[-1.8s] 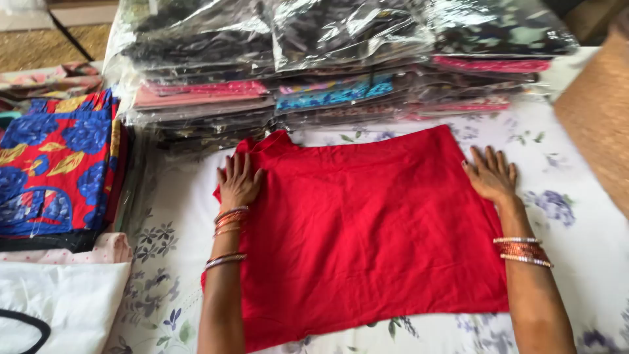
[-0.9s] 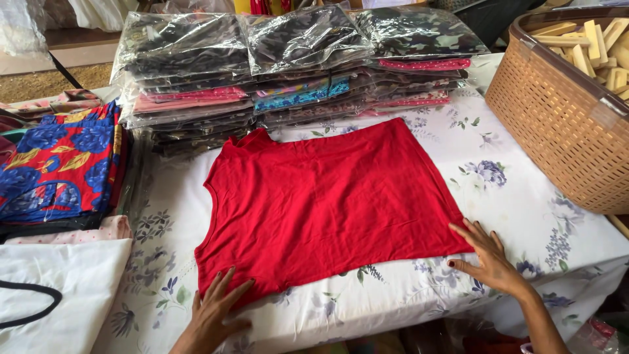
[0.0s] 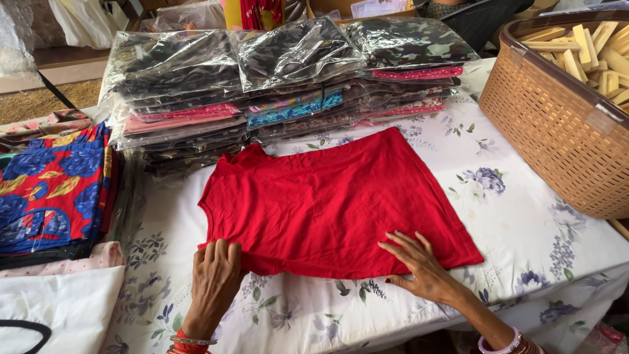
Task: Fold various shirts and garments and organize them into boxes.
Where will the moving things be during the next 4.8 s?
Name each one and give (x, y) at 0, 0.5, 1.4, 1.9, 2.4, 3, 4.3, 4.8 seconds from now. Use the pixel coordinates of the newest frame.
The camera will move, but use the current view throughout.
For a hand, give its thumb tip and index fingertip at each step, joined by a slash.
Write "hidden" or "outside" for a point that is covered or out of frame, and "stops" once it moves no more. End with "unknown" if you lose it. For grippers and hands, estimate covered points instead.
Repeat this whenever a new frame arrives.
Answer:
red T-shirt: (332, 211) (332, 207) (321, 224) (331, 221) (314, 230) (333, 219) stops
left hand: (246, 268)/(236, 250) (225, 267)/(233, 249) (205, 310)/(215, 298) (213, 335)/(217, 329) (196, 284)/(174, 289) (222, 271)/(210, 246) (281, 216)/(280, 199) (224, 196)/(215, 181)
right hand: (385, 284)/(381, 243) (433, 250)/(407, 234) (507, 241)/(482, 226) (497, 241)/(483, 232) unknown

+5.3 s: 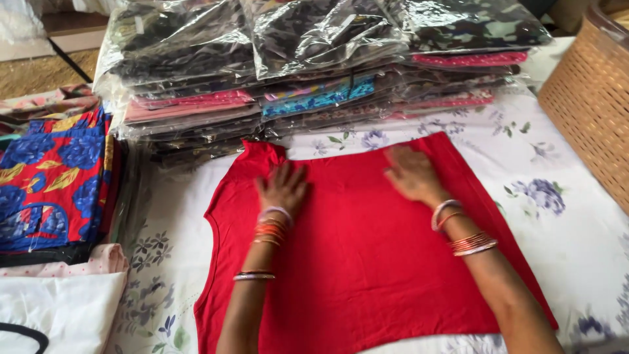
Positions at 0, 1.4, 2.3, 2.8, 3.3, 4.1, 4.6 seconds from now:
left hand: (303, 191)/(302, 169) (302, 206)/(280, 181) (261, 233)/(248, 208) (344, 296)/(341, 258) (250, 325)/(233, 284) (211, 350)/(189, 313) (323, 253)/(318, 219)
right hand: (384, 174)/(389, 152) (418, 148)/(432, 126) (490, 211)/(507, 185) (379, 284)/(381, 243) (503, 296)/(514, 256) (482, 280)/(485, 243) (376, 282)/(362, 243)

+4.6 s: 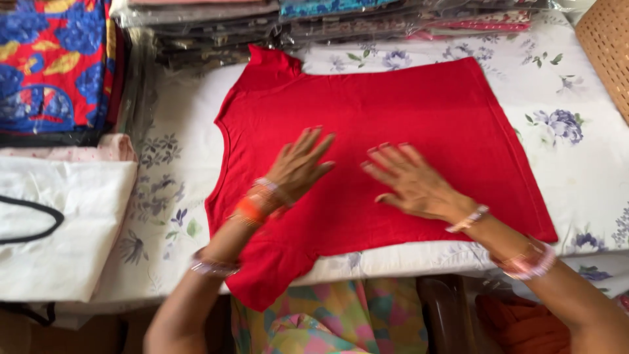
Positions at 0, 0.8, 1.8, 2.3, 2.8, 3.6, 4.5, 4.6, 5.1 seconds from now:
left hand: (329, 171)/(326, 138) (345, 174)/(349, 155) unknown
right hand: (379, 202)/(369, 165) (376, 223)/(356, 227) (313, 67)/(310, 48) (332, 128)/(328, 104) (350, 69)/(353, 50) (444, 73)/(459, 53) (460, 130)/(479, 108) (483, 131)/(504, 111) (380, 172)/(390, 138)

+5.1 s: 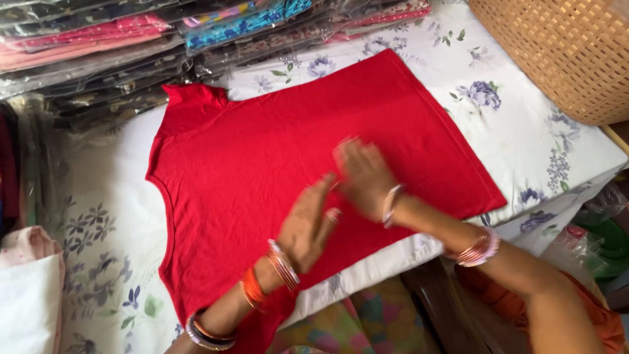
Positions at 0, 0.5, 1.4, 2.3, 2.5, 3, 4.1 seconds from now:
left hand: (339, 219)/(333, 184) (233, 268)/(205, 227) (237, 192)/(233, 173) (280, 142)/(277, 117) (259, 122)/(260, 100) (253, 116)/(247, 93) (245, 89)/(245, 74)
right hand: (343, 184)/(344, 148) (436, 189)/(445, 156) (347, 173)/(340, 141) (300, 151)/(290, 122) (328, 106)/(329, 81) (383, 80)/(396, 57) (379, 76)/(392, 53)

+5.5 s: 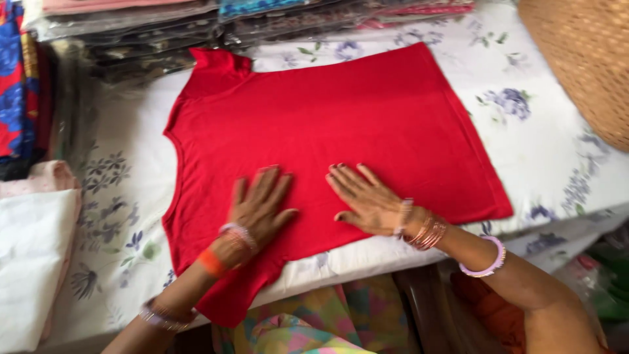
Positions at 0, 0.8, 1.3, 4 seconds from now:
red T-shirt: (324, 152) (324, 152) (319, 158) (314, 125)
left hand: (291, 212)/(287, 178) (220, 346)/(187, 283) (204, 325)/(212, 300) (159, 223)/(155, 201)

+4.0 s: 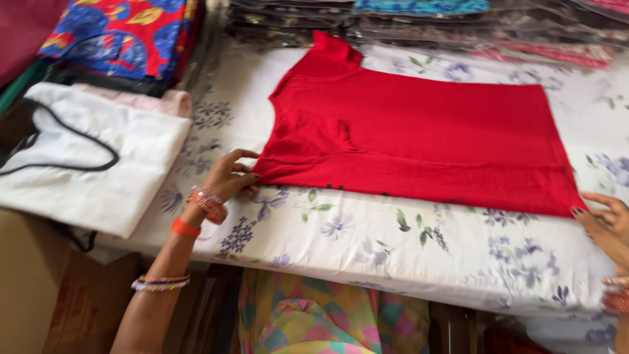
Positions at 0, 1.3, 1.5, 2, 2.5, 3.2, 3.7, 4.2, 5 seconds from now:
red T-shirt: (413, 138) (416, 180) (416, 182) (420, 174) stops
left hand: (255, 176)/(257, 157) (236, 212)/(236, 209) (241, 215)/(238, 196) (372, 268)/(385, 220) (286, 213)/(267, 176) (309, 143)/(308, 124) (315, 140)/(311, 128) (271, 187)/(264, 157) (308, 124)/(300, 104)
right hand: (581, 216)/(592, 206) (600, 280)/(584, 275) (592, 284)/(583, 275) (415, 270)/(429, 217) (549, 250)/(582, 223) (541, 218)/(562, 191) (540, 217)/(561, 193) unknown

